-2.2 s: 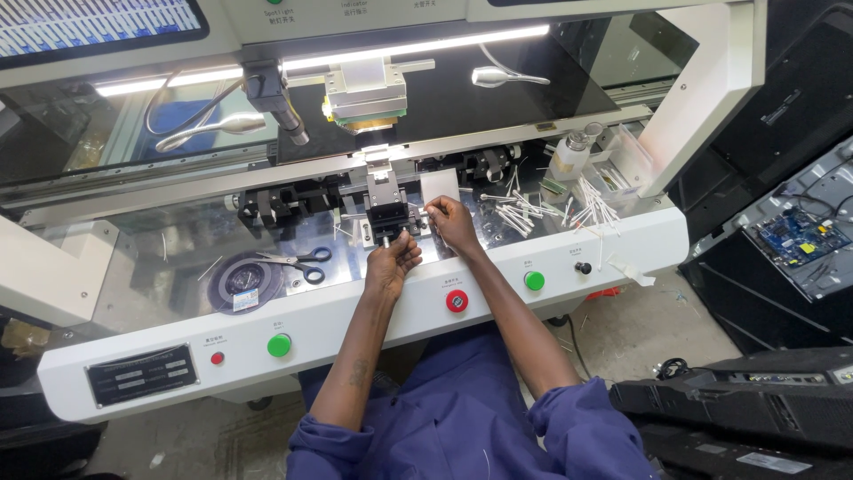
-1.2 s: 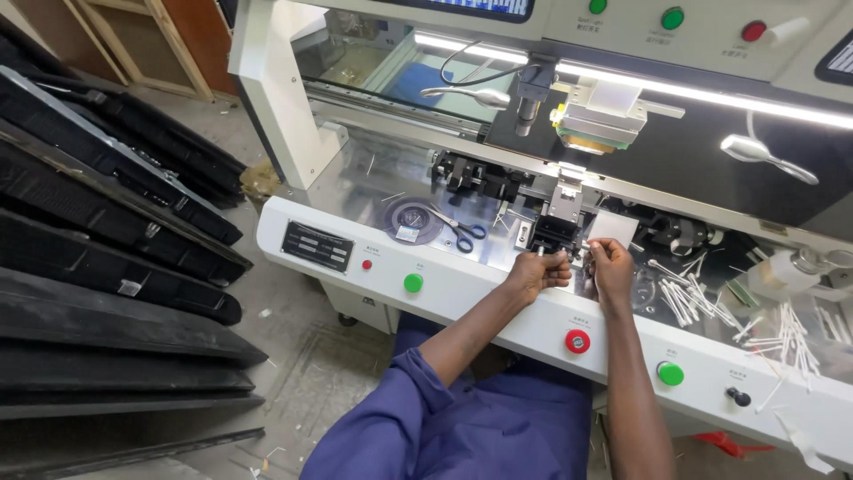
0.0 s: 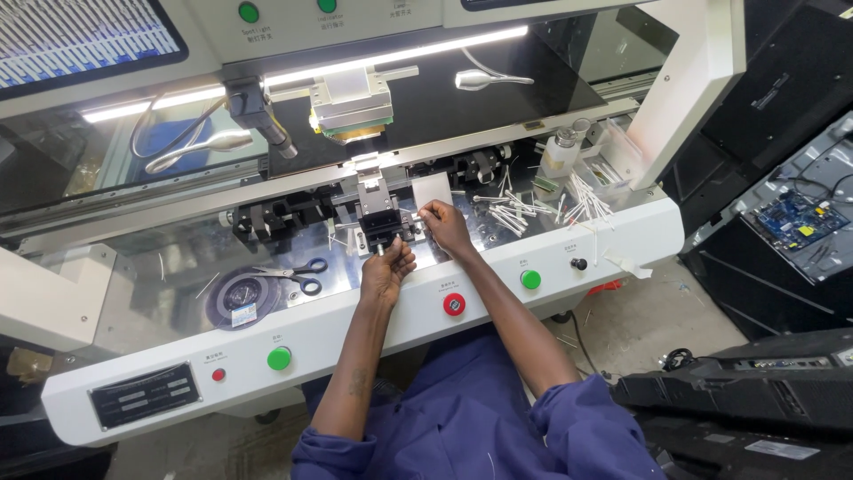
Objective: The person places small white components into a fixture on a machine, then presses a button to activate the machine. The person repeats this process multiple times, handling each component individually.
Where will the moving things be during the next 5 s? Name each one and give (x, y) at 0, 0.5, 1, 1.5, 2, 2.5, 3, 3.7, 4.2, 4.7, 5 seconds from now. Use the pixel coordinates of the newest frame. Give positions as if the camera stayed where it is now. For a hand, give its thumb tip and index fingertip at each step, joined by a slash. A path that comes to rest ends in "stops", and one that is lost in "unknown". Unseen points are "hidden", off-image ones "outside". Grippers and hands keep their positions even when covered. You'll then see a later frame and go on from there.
left hand: (399, 237)/(405, 243) (398, 238)/(404, 244) (400, 239)/(404, 246) (401, 239)/(405, 247) (401, 241)/(405, 247) (397, 240)/(402, 248) (399, 233)/(403, 240) (400, 231)/(405, 238) (401, 230)/(405, 238) (418, 232)/(421, 240) (406, 235)/(410, 243)

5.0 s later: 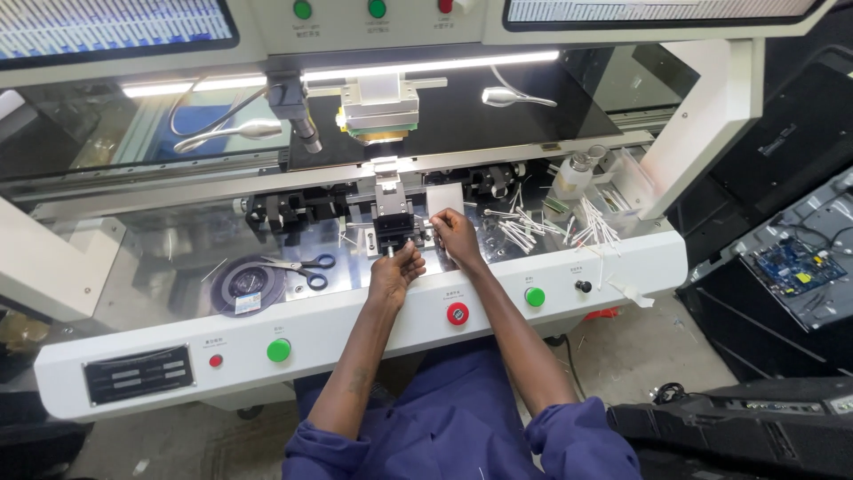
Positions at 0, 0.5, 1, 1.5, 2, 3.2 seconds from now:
right hand: (431, 219)/(429, 221) (429, 221)/(427, 223) (428, 223)/(425, 222) (414, 225)/(412, 224) (418, 223)/(415, 224) (432, 217)/(429, 217)

